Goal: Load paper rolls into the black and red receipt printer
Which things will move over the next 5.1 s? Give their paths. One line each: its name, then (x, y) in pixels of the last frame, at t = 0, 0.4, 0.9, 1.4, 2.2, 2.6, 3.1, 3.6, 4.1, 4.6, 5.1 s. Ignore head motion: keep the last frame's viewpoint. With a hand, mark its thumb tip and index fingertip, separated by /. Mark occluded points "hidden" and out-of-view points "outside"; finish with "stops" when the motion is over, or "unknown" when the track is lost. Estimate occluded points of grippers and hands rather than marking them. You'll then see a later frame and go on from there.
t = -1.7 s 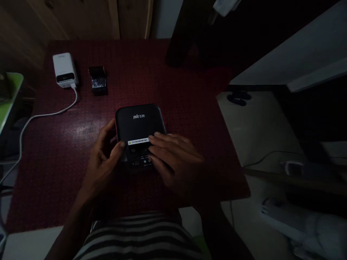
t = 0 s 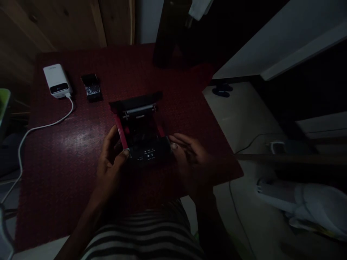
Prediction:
small black paper roll with white ends: hidden hidden (135, 131) (193, 96) (168, 112) stops
black paper roll with white ends: (176, 140) (176, 140) (176, 140) (176, 140) (177, 141) (199, 126) (136, 131) (136, 132) hidden hidden hidden
left hand: (130, 146)/(121, 124) (128, 148)/(119, 127) (130, 149)/(119, 129) (130, 148)/(119, 127) (131, 147)/(121, 127) (130, 148)/(119, 128) (130, 150)/(119, 130) (130, 149)/(119, 130) (129, 149)/(121, 130) (109, 90)/(119, 101) (130, 136)/(117, 115)
right hand: (172, 142)/(170, 134) (138, 130)/(132, 134) (140, 132)/(134, 132) (185, 104)/(189, 94) (175, 149)/(172, 136) (187, 135)/(183, 117) (141, 129)/(135, 132) (142, 129)/(130, 132) (141, 137)/(139, 146) (150, 138)/(143, 147) (153, 144)/(143, 149)

